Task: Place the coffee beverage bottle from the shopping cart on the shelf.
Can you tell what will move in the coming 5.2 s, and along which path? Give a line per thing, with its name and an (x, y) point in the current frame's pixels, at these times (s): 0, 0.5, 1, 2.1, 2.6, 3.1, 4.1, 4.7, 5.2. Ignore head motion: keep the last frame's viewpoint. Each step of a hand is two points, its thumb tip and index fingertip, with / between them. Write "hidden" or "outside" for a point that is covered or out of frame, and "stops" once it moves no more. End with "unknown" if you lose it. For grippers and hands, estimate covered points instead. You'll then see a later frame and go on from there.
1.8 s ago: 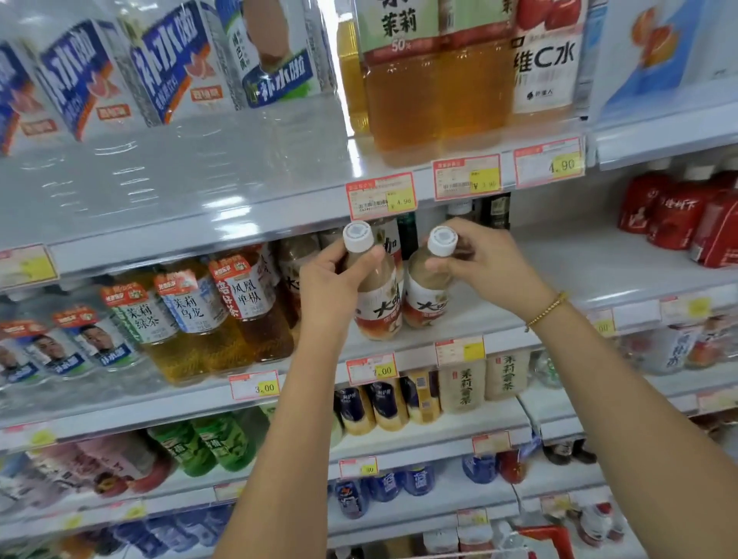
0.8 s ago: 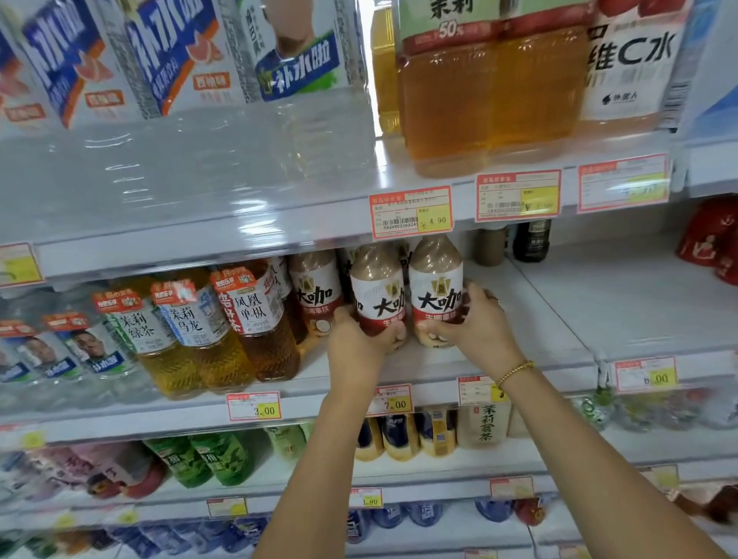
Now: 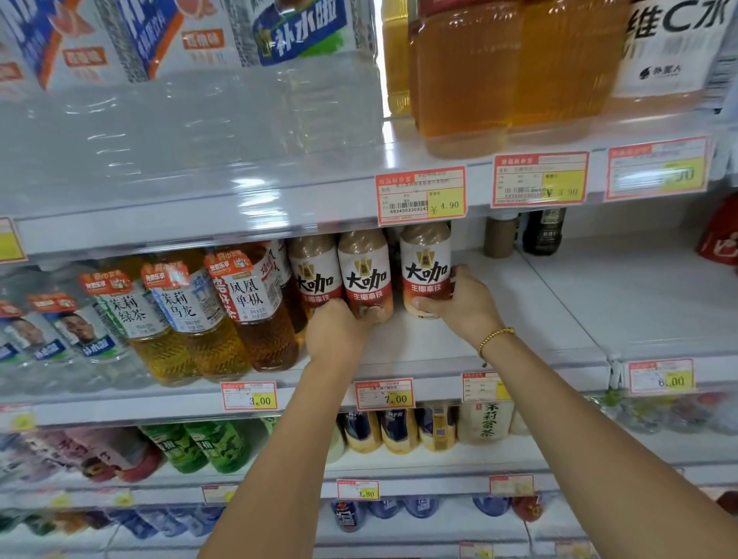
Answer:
white-capped coconut latte bottle: (367, 274) (366, 271) (362, 253) stops
white-capped coconut latte bottle: hidden hidden outside outside outside outside (334, 328) (361, 295) (331, 299)
white-capped coconut latte bottle: hidden hidden outside outside outside outside (403, 348) (404, 295) (377, 296)
left hand: (378, 309)/(349, 325) (378, 304)/(349, 327) (401, 476)/(381, 513) outside outside outside (357, 364)/(330, 298) (370, 335)/(341, 292) (330, 338)/(296, 335)
right hand: (412, 301)/(441, 273) (403, 304)/(424, 277) (435, 463)/(456, 473) outside outside outside (388, 371)/(434, 305) (387, 313)/(413, 274) (362, 340)/(383, 297)

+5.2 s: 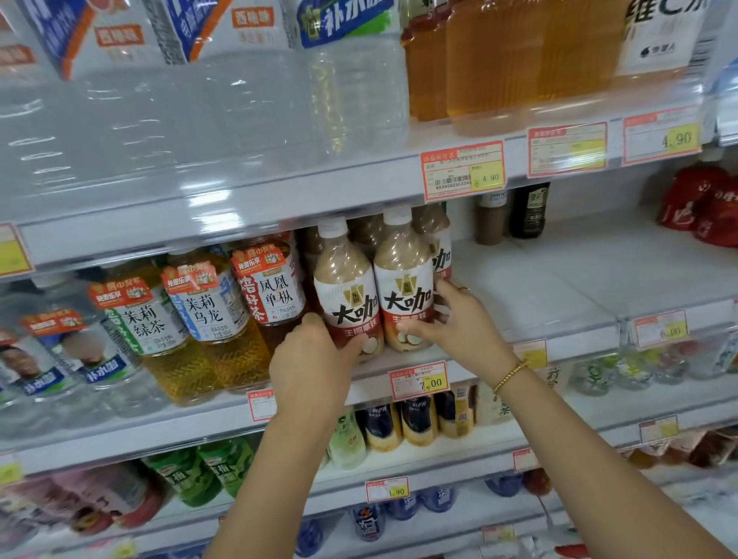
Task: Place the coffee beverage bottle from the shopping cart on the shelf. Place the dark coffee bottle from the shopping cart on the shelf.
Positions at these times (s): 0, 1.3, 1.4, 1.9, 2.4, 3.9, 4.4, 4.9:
green-capped Starbucks americano bottle: outside outside outside outside outside (526, 349) (576, 248) (586, 245)
left hand: (360, 330)/(324, 332) (424, 495)/(406, 525) (424, 550)/outside outside outside (523, 360)/(489, 315) (579, 225)/(548, 207) (595, 232)/(561, 220)
right hand: (394, 327)/(406, 285) (480, 468)/(496, 479) (502, 523)/(512, 526) outside outside outside outside (623, 191)/(636, 175)

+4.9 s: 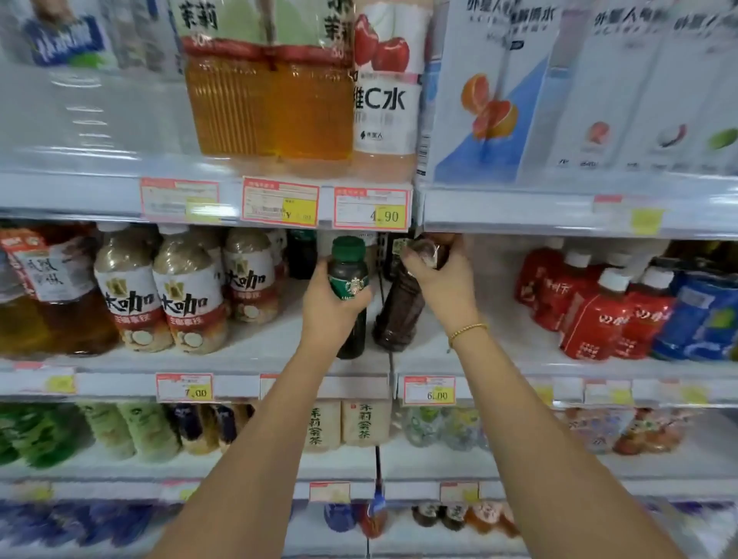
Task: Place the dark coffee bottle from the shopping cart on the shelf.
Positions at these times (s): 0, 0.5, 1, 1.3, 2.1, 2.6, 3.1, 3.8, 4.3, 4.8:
green-capped Starbucks americano bottle: (348, 294) (340, 293) (328, 262) (326, 255) (330, 242) stops
brown-capped dark coffee bottle: (409, 294) (392, 289) (418, 264) (422, 261) (429, 256) (435, 253) (438, 243) (436, 232) stops
left hand: (375, 285)/(353, 267) (364, 331)/(330, 312) (344, 287)/(320, 282) (338, 276)/(309, 272) (338, 271)/(311, 272) (350, 276)/(327, 279) (387, 323)/(385, 305) (387, 314)/(379, 290) (421, 302)/(408, 271) (422, 302)/(409, 288)
right hand: (401, 253)/(423, 241) (367, 317)/(392, 297) (401, 291)/(427, 280) (402, 286)/(435, 279) (407, 291)/(434, 281) (415, 286)/(440, 279) (409, 282)/(439, 275) (416, 275)/(440, 264) (418, 275)/(439, 265) (415, 278)/(435, 269)

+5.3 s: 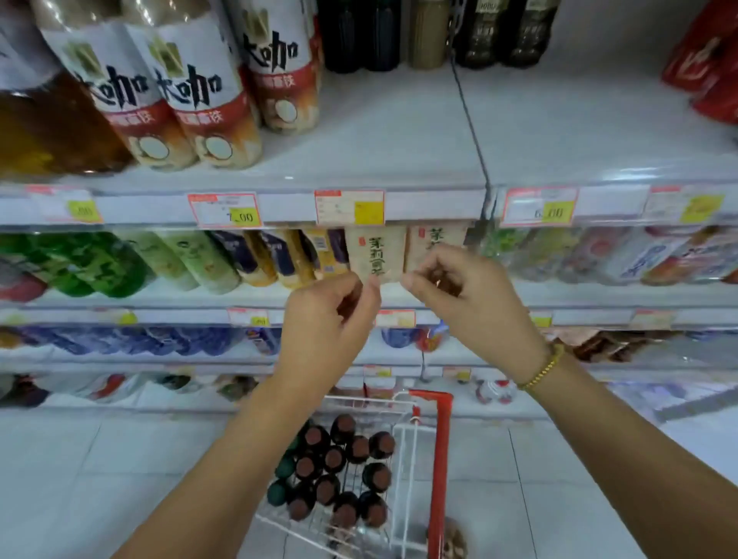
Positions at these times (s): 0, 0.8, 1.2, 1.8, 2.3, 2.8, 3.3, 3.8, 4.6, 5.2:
brown-capped dark coffee bottle: hidden (328, 460) (324, 456) (281, 352) (421, 26) (522, 53) (507, 59) (538, 39) (499, 20) (494, 36)
brown-capped dark coffee bottle: hidden (360, 444) (354, 445) (423, 352) (733, 0) (655, 40) (624, 53) (623, 40) (556, 21) (551, 37)
left hand: (376, 273)/(349, 320) (329, 460)/(332, 448) (330, 465)/(326, 445) (274, 368)/(240, 341) outside outside (526, 124)/(489, 91) (539, 105)/(508, 78) (497, 58)/(469, 45) (454, 149)/(427, 204)
right hand: (403, 274)/(419, 286) (361, 456)/(354, 436) (356, 451)/(356, 435) (457, 351)/(472, 328) outside outside (563, 120)/(596, 84) (572, 104)/(612, 78) (538, 60)/(555, 54) (495, 144)/(515, 180)

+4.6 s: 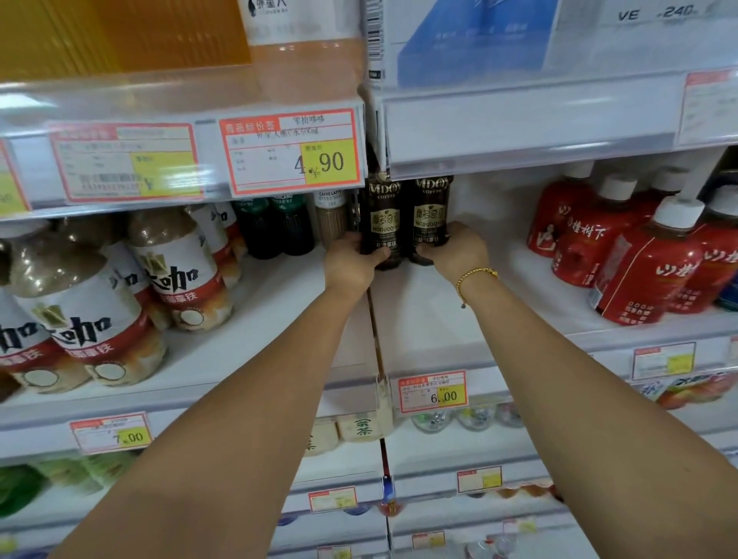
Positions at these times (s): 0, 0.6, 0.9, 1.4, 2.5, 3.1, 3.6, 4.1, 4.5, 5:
brown-capped dark coffee bottle: hidden outside outside outside outside (100, 435) (350, 292) (383, 271) (382, 261) (395, 256)
brown-capped dark coffee bottle: hidden outside outside outside outside (361, 469) (453, 287) (446, 266) (449, 259) (457, 256)
left hand: (386, 248)/(364, 237) (319, 376)/(302, 428) outside outside outside (57, 440)/(18, 379) (359, 239)/(350, 205) (419, 305)/(386, 272) (386, 309)/(382, 275) (401, 296)/(382, 259)
right hand: (421, 245)/(436, 237) (364, 359)/(390, 388) outside outside outside (447, 467)/(534, 457) (435, 237)/(481, 207) (415, 274)/(449, 248) (420, 287)/(449, 270) (437, 300)/(461, 270)

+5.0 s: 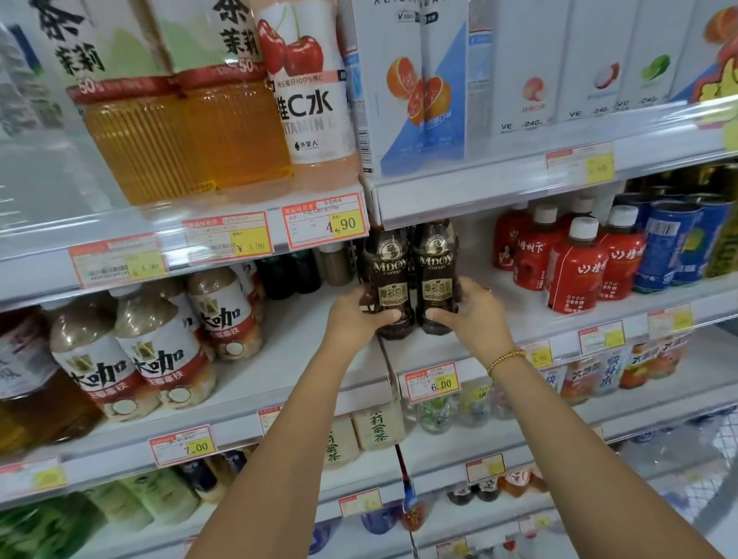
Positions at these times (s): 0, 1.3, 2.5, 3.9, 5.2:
brown-capped dark coffee bottle: (390, 282) (379, 256) stops
brown-capped dark coffee bottle: (436, 277) (418, 264) stops
brown-capped dark coffee bottle: hidden outside outside (407, 308) (414, 297)
brown-capped dark coffee bottle: outside outside outside (525, 281) (465, 259)
left hand: (399, 311)/(380, 286) (323, 515)/(310, 558) outside (398, 284)/(382, 262) (428, 317)/(406, 296)
right hand: (426, 311)/(441, 287) (373, 514)/(400, 527) outside (517, 235)/(537, 225) (466, 281)/(492, 254)

